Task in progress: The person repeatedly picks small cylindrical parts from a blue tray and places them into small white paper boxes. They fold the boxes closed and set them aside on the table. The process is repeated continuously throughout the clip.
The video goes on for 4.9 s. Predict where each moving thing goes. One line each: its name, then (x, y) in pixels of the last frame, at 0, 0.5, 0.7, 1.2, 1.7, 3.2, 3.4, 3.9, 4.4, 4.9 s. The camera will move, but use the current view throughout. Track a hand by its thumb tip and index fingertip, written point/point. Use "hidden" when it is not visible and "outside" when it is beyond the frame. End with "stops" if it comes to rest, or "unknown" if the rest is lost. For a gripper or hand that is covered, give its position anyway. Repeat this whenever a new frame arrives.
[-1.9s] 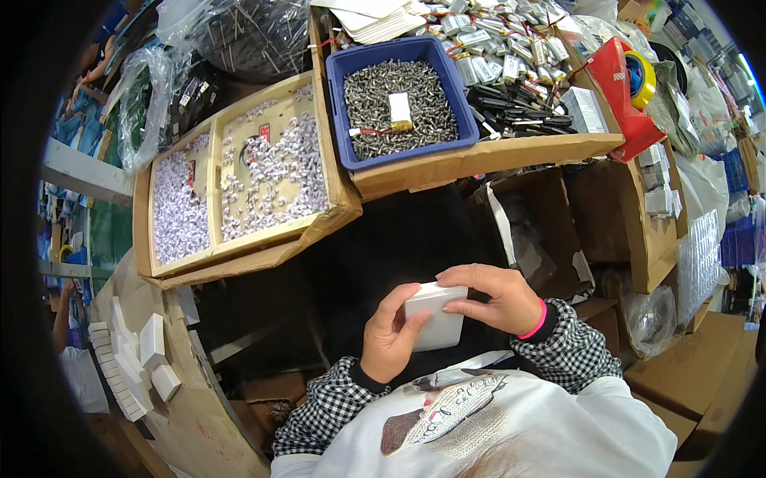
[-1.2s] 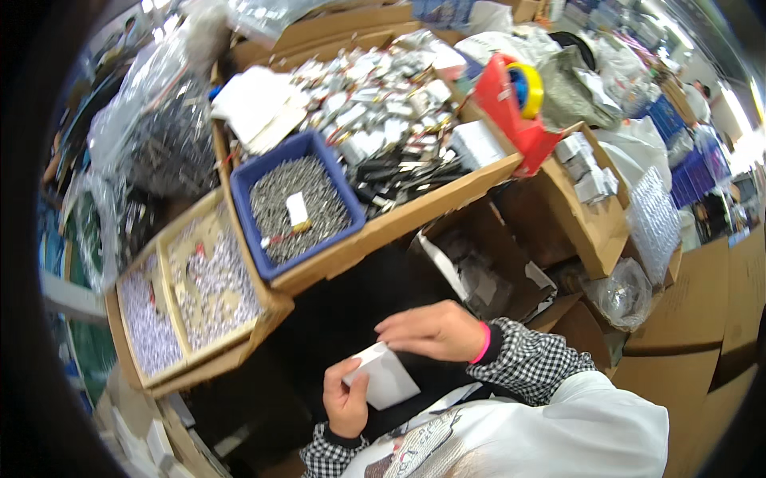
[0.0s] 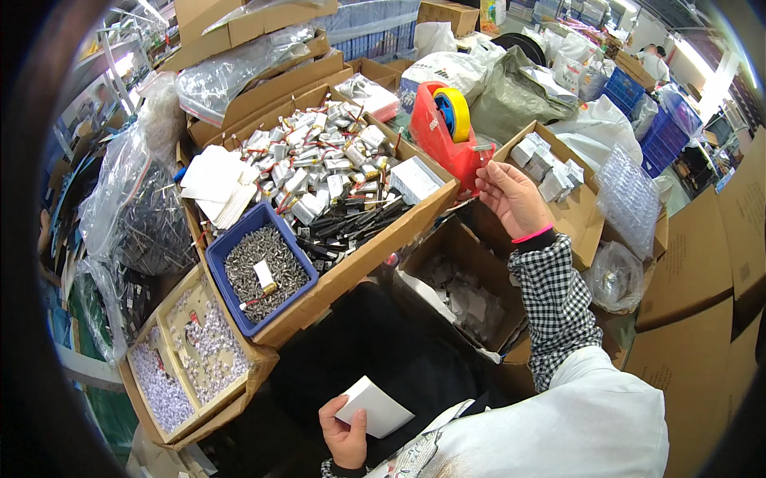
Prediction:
small white paper box: (376, 407) (367, 400) (359, 401) (357, 402) (358, 400) (406, 396) (395, 387) (380, 389) (384, 390) (374, 392)
small folded paper leaflet: hidden hidden hidden hidden hidden hidden hidden (417, 181) (371, 146) (371, 147)
left hand: (360, 412)/(343, 399) (360, 402)/(339, 389) (362, 404)/(338, 390) (366, 406)/(340, 391) (366, 407)/(339, 392) (394, 419)/(377, 371) (404, 421)/(367, 365) (402, 427)/(367, 370) (403, 426)/(371, 371) (392, 423)/(359, 375)
right hand: (495, 163)/(485, 167) (381, 360)/(371, 357) (362, 383)/(353, 358) (360, 386)/(354, 369) (356, 388)/(359, 367) (381, 389)/(378, 377) (388, 310)/(379, 300) (423, 166)/(413, 158) (379, 147)/(366, 134) (375, 149)/(358, 134)

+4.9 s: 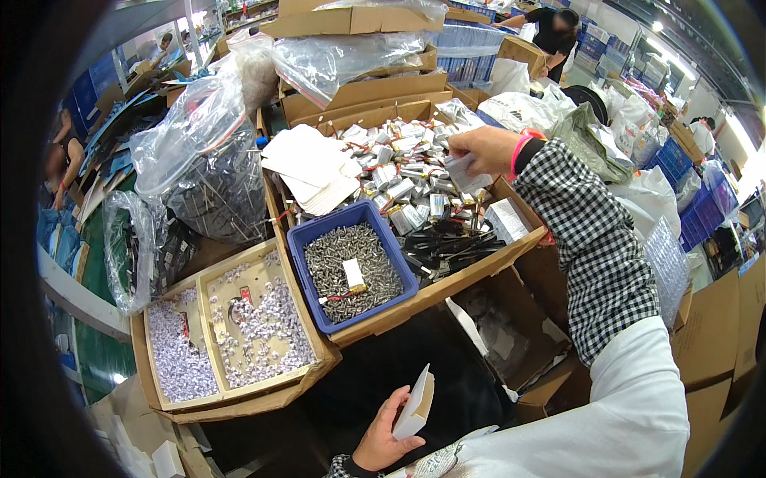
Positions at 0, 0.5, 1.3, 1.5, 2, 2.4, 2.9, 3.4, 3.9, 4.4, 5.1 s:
small white paper box: (415, 406) (396, 405) (406, 403) (400, 410) (392, 409) (392, 405) (386, 404) (399, 397) (404, 406) (375, 407) (365, 403)
small folded paper leaflet: (467, 174) (468, 184) (399, 375) (402, 384) hidden hidden hidden hidden hidden hidden hidden
small black screwdriver: hidden hidden hidden hidden hidden (451, 220) (440, 216) (411, 309) hidden hidden hidden
left hand: (426, 439)/(404, 388) (359, 419)/(409, 382) (372, 413)/(419, 382) (369, 415)/(418, 387) (349, 422)/(406, 379) (356, 419)/(409, 379) (347, 419)/(401, 377) (362, 412)/(410, 372) (364, 416)/(415, 374) (334, 429)/(392, 376) (322, 423)/(382, 373)
right hand: (471, 178)/(456, 159) (469, 187)/(460, 175) (421, 373)/(397, 349) (457, 264)/(449, 249) (472, 223)/(481, 219) (456, 216)/(441, 202) (433, 211)/(440, 203) (431, 302)/(433, 288) (380, 392)/(361, 364) (353, 259)/(350, 250) (351, 240)/(355, 230)

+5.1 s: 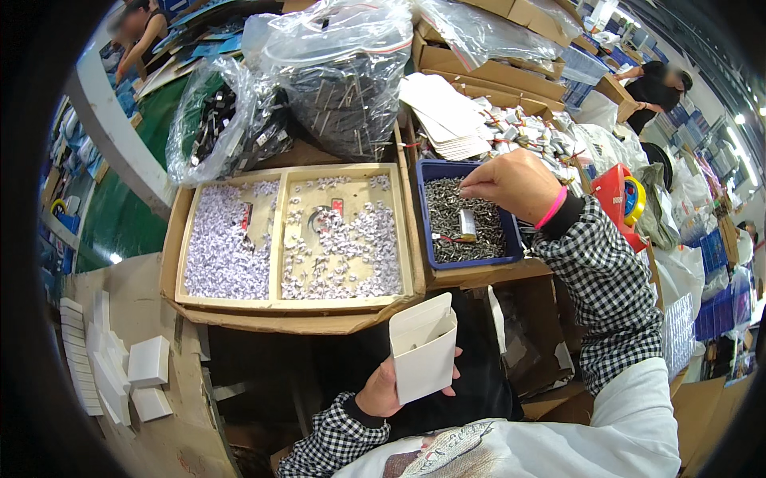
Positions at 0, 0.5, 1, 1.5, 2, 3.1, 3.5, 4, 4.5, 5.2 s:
small white paper box: (424, 354) (420, 356) (398, 358) (393, 354) (386, 358) (448, 372) (472, 365) (443, 381) (446, 392) (456, 396)
left hand: (381, 362)/(443, 330) (373, 360)/(435, 326) (349, 371)/(411, 328) (345, 366)/(410, 329) (336, 370)/(404, 333) (410, 388)/(461, 346) (446, 382)/(475, 341) (418, 389)/(414, 363) (420, 383)/(421, 374) (445, 393)/(450, 381)
right hand: (467, 194)/(471, 186) (434, 312)/(428, 302) (350, 210)/(344, 202) (346, 211)/(351, 206) (283, 219)/(279, 215) (459, 352)/(452, 339) (497, 351)/(502, 325) (468, 373)/(463, 352) (461, 378)/(457, 371) (476, 386)/(469, 375)

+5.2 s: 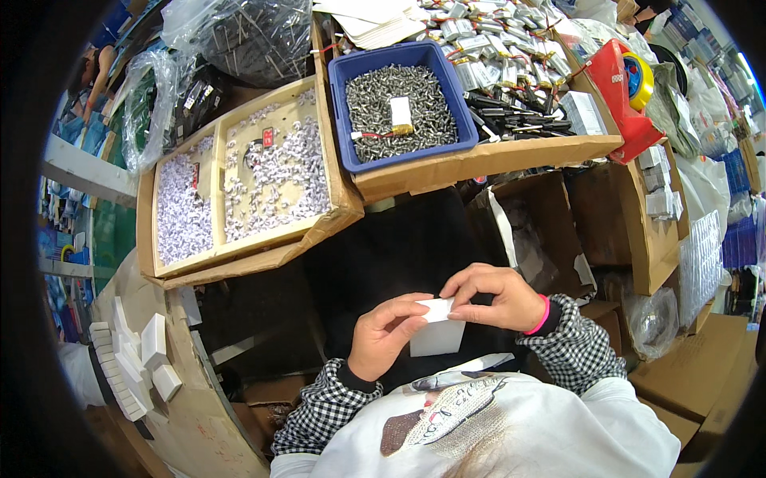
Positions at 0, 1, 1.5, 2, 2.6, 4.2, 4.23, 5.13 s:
left hand: (423, 325)/(428, 310) (468, 345)/(435, 263) (469, 345)/(435, 266) (467, 337)/(421, 261) (471, 337)/(419, 261) (430, 337)/(432, 313) (430, 338)/(433, 314) (425, 338)/(426, 324)
right hand: (458, 316)/(449, 303) (454, 328)/(441, 308) (460, 315)/(440, 305) (447, 316)/(434, 301) (450, 315)/(434, 302) (475, 310)/(463, 299) (476, 311)/(464, 300) (458, 330)/(454, 321)

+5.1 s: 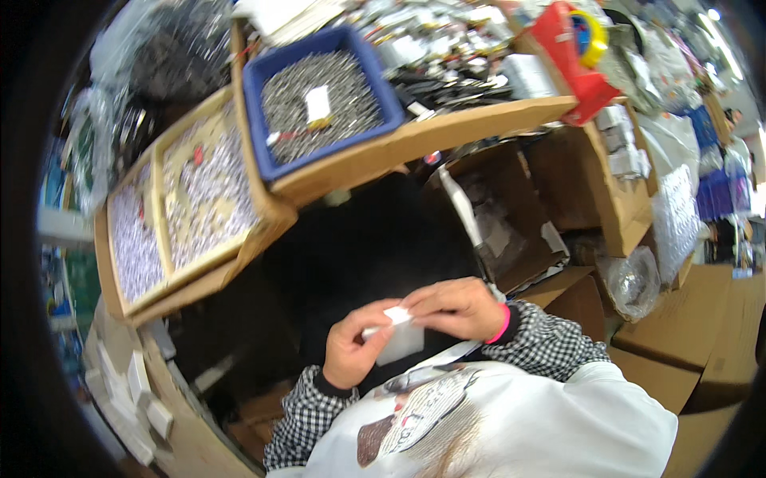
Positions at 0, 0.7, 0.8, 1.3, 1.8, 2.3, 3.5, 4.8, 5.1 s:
small white paper box: (399, 336) (410, 334) (408, 335) (409, 334) (410, 333) (388, 325) (370, 321) (122, 396) (109, 407)
strip of clear tape: hidden hidden hidden (609, 78) (595, 98) (481, 178) hidden hidden hidden
left hand: (390, 334)/(387, 321) (377, 314)/(379, 300) (376, 314)/(378, 301) (373, 312)/(373, 298) (375, 317)/(376, 300) (360, 306)/(357, 287) (367, 315)/(369, 299) (125, 413)/(119, 409) unknown
right hand: (421, 322)/(414, 314) (603, 76)/(589, 76) (602, 76)/(590, 73) (622, 81)/(605, 84) (603, 110)/(588, 108) (482, 185)/(473, 193) (374, 310)/(380, 323) (377, 326)/(389, 324) (451, 112)/(455, 120)

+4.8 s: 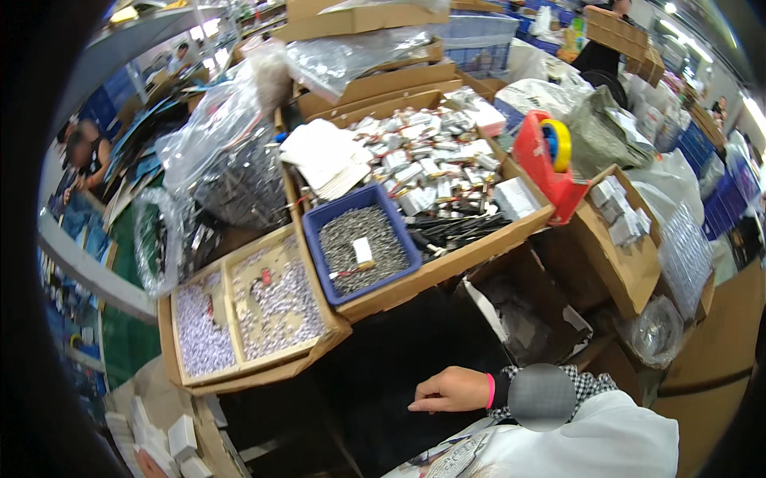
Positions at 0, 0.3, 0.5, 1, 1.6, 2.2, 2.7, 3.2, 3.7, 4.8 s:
white paper box blank: (318, 148) (318, 148) (318, 148) (320, 146) (351, 253) (375, 361) (378, 369) (378, 360) (391, 357) hidden
right hand: (414, 408)/(424, 407) (454, 248)/(459, 251) (429, 177)/(431, 173) (339, 135)/(357, 130) (414, 227)/(412, 239) (409, 439)/(386, 345) (410, 445)/(388, 352) (407, 389)/(386, 336) (412, 363)/(396, 333) (409, 397)/(390, 361)

